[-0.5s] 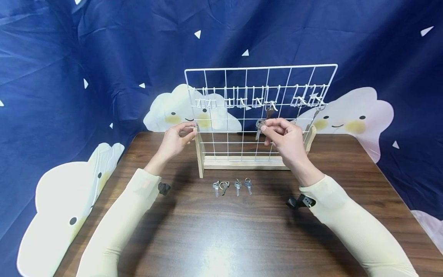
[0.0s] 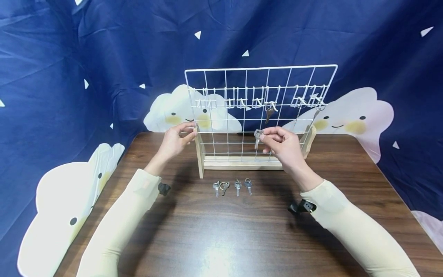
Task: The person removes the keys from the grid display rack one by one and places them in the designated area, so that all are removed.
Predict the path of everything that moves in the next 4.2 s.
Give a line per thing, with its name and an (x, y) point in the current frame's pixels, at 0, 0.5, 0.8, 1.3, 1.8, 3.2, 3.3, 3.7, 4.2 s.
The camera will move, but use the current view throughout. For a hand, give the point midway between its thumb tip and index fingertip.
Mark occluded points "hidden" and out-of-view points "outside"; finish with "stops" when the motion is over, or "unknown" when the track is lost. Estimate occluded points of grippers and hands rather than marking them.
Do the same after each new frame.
silver key with ring: (258, 138) (257, 145) (257, 149) (258, 156) (259, 164) (258, 182) stops
right hand: (266, 135) (266, 142) (265, 148) (266, 155) (267, 162) (266, 181) stops

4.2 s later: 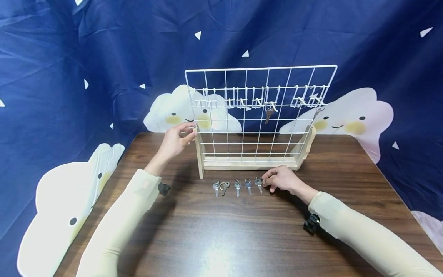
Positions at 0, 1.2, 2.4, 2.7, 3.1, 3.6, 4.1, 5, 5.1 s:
right hand: (268, 181) (271, 157) (275, 133) (277, 127) (278, 121) (278, 116) stops

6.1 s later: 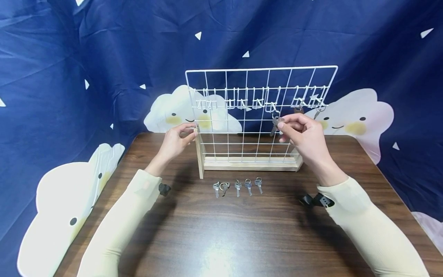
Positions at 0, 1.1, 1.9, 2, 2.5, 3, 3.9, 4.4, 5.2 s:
silver key with ring: (276, 123) (273, 140) (269, 155) (268, 157) (269, 166) (267, 174) (267, 183) stops
right hand: (283, 123) (280, 138) (276, 154) (276, 155) (276, 164) (275, 173) (274, 182) (276, 182) (278, 176)

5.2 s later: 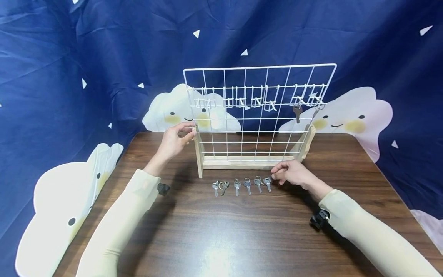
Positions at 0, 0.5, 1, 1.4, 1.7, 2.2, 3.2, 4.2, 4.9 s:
right hand: (277, 175) (278, 169) (283, 157) (286, 150) (289, 146) (295, 134) (305, 116) (302, 112) (307, 116)

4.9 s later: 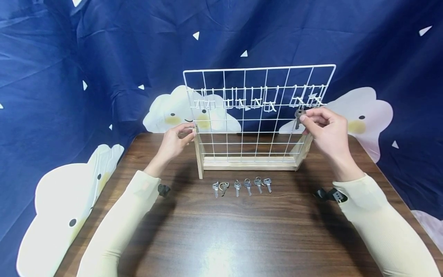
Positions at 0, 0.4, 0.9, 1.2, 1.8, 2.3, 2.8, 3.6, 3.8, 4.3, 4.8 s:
silver key with ring: (299, 116) (304, 118) (306, 119) (305, 126) (300, 137) (292, 148) (288, 156) (282, 168) (280, 172) (278, 178) (277, 181)
right hand: (307, 117) (310, 117) (313, 119) (310, 125) (304, 137) (298, 147) (295, 155) (289, 167) (287, 170) (286, 176) (284, 180)

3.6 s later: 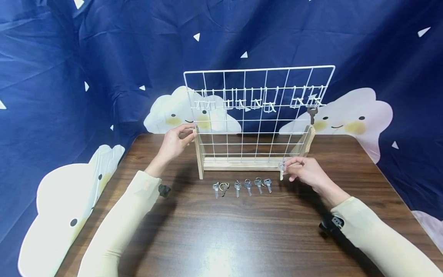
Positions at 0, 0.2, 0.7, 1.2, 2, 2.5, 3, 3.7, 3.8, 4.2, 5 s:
silver key with ring: (282, 168) (280, 172) (278, 178) (277, 181) stops
right hand: (289, 167) (287, 170) (286, 176) (284, 180) (285, 182) (288, 176) (292, 168) (299, 154) (300, 152) (305, 144) (319, 124)

